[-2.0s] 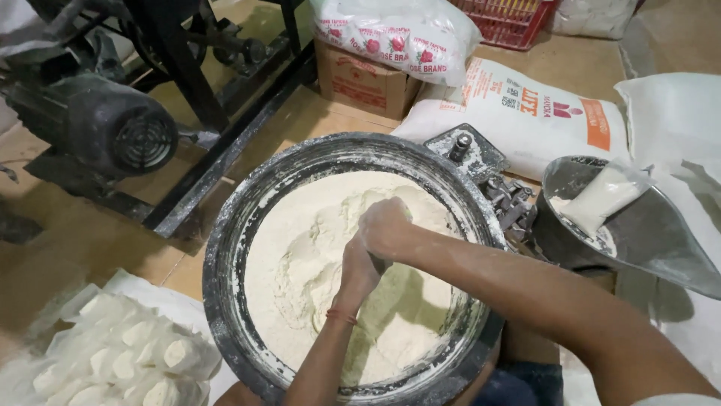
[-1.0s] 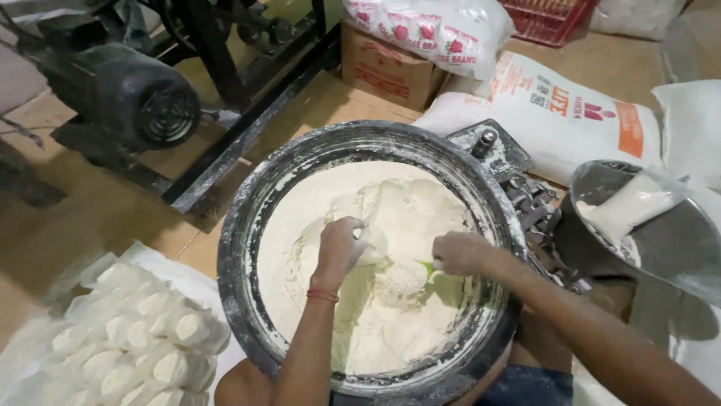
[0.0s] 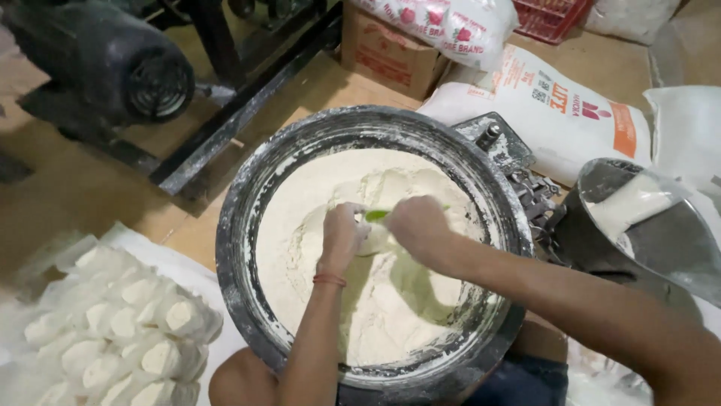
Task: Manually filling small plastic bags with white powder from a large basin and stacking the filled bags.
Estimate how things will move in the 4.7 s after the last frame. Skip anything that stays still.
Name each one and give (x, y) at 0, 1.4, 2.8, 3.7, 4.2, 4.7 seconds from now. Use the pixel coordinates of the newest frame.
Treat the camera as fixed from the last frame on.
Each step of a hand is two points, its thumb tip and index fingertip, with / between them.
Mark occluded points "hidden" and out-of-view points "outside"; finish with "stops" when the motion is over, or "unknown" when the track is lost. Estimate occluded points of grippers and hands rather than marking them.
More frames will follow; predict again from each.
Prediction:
green plastic scoop: (379, 217) hidden (392, 216) (428, 248) stops
left hand: (367, 227)/(363, 210) (370, 231)/(371, 217) (363, 231)/(365, 213) (363, 235)/(364, 227) (367, 231)/(368, 231) (382, 228)/(382, 221)
right hand: (399, 218)/(396, 217) (392, 223)/(392, 222) (415, 206)/(422, 211) (391, 219)/(392, 217) (404, 218)/(411, 219) (411, 229)/(419, 227)

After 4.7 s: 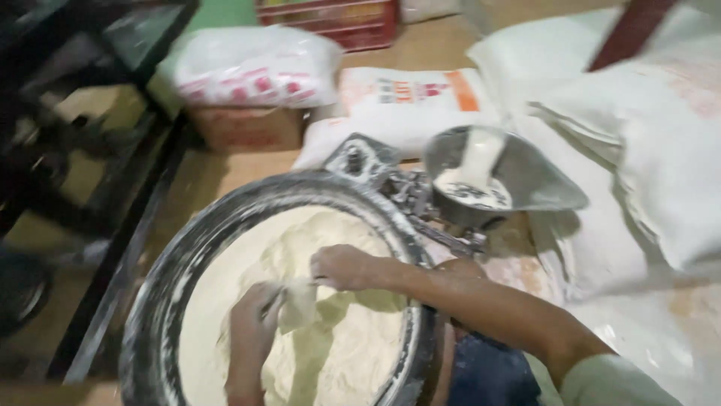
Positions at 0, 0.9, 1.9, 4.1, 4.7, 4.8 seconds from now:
small clear plastic powder bag: (297, 302) (474, 165) (473, 180) stops
small clear plastic powder bag: hidden hidden hidden (286, 307) (275, 272) (270, 277)
left hand: (284, 300)/(283, 292) (259, 313)/(253, 302) (226, 321)/(226, 307) (278, 290)/(278, 299) (243, 294)/(242, 296) (241, 297)/(237, 299)
right hand: (317, 283)/(325, 276) (492, 143)/(495, 147) (515, 343)/(520, 325) (480, 289)/(471, 248) (291, 234)/(297, 237) (285, 237)/(295, 225)

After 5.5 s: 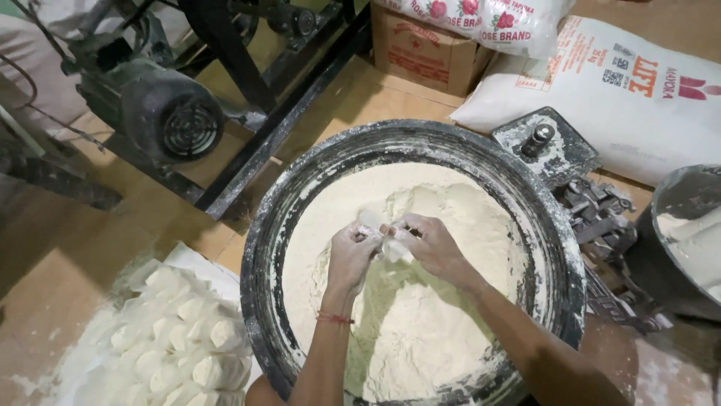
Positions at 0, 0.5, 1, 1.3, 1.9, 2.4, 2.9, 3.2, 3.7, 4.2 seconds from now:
green plastic scoop: (478, 278) (478, 278) (478, 278) (456, 255) (459, 242) (450, 233) (439, 225) (439, 228) (482, 251) (472, 269)
small clear plastic powder bag: (385, 239) (383, 243) (383, 242) (438, 266) (441, 262) (438, 262) (452, 265) (439, 265) (409, 263) (397, 257)
left hand: (384, 229)/(373, 239) (381, 228)/(363, 235) (396, 243)/(383, 233) (428, 263)/(428, 260) (428, 250)/(433, 243) (421, 246)/(422, 238) (450, 267)/(438, 225) (434, 256)/(417, 227) (402, 257)/(404, 246) (391, 256)/(396, 242)
right hand: (384, 236)/(388, 245) (387, 240)/(387, 236) (439, 222)/(439, 230) (476, 266)/(477, 243) (476, 265)/(483, 263) (441, 254)/(454, 251) (450, 248)/(449, 247) (448, 263)/(450, 257) (511, 259)/(514, 262) (506, 270)/(521, 281)

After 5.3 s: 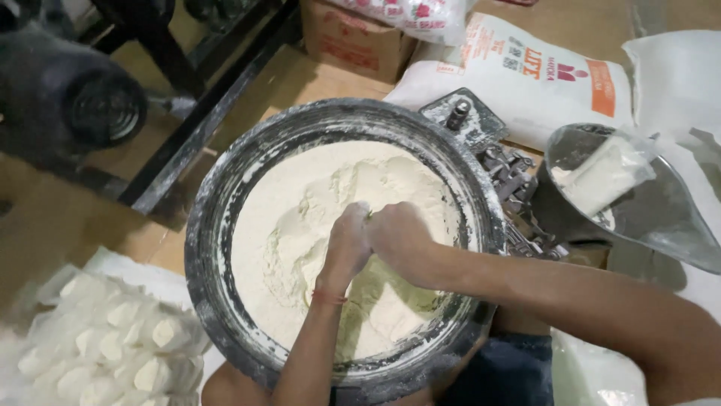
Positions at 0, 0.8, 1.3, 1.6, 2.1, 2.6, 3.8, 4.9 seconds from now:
green plastic scoop: hidden (431, 274) (423, 222) (390, 223) (360, 224) (392, 263) hidden (398, 265)
small clear plastic powder bag: hidden (361, 232) (362, 237) (369, 237) (359, 238) (359, 239) (368, 247) (359, 248)
left hand: (379, 243)/(371, 212) (360, 242)/(356, 218) (364, 250)/(361, 221) (366, 250)/(362, 225) (359, 246)/(353, 219) (357, 252)/(357, 219) (363, 266)/(366, 238) (364, 258)/(360, 228)
right hand: (392, 236)/(391, 240) (426, 264)/(438, 263) (446, 213)/(460, 216) (408, 221)/(412, 210) (401, 232)/(400, 236) (416, 251)/(422, 254) (391, 237)/(398, 237) (425, 259)/(428, 265)

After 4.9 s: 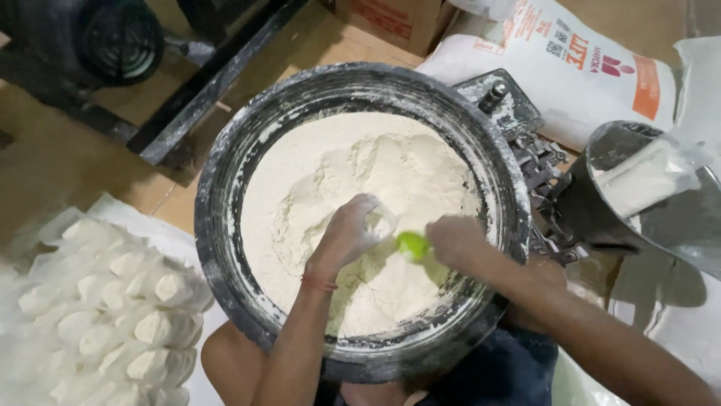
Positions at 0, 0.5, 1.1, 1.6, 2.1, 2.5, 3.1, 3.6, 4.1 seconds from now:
green plastic scoop: (413, 245) (431, 237) (396, 216) (424, 232) (430, 235) stops
small clear plastic powder bag: (379, 224) (379, 225) (380, 223) (385, 224) (382, 214) (385, 219) (452, 204) (695, 190) (637, 191)
left hand: (383, 235)/(381, 203) (383, 239)/(380, 206) (387, 242)/(384, 202) (379, 240)/(382, 206) (377, 227)/(359, 203) (371, 215)/(361, 217) (354, 211)/(348, 191) (346, 213)/(336, 197) (332, 216)/(320, 204)
right hand: (444, 243)/(447, 249) (470, 230)/(476, 226) (421, 200)/(425, 209) (441, 215)/(441, 213) (406, 202)/(405, 211) (412, 209)/(415, 219) (480, 190)/(473, 185) outside (682, 190)/(680, 196)

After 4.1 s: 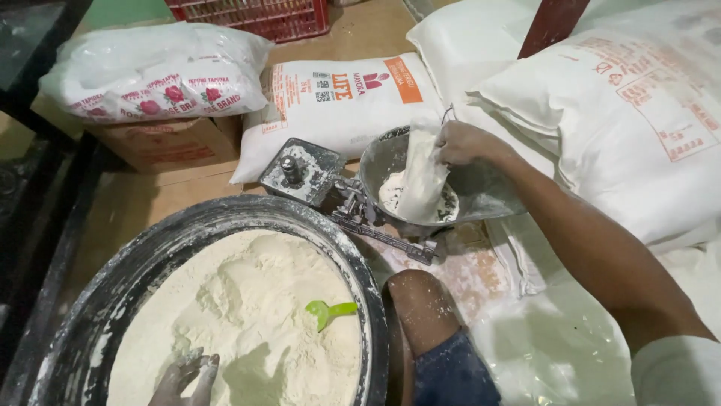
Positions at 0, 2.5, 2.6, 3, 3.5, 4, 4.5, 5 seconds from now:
small clear plastic powder bag: (424, 175) hidden outside outside outside outside outside outside
left hand: (214, 365)/(199, 360) outside outside outside outside outside outside outside

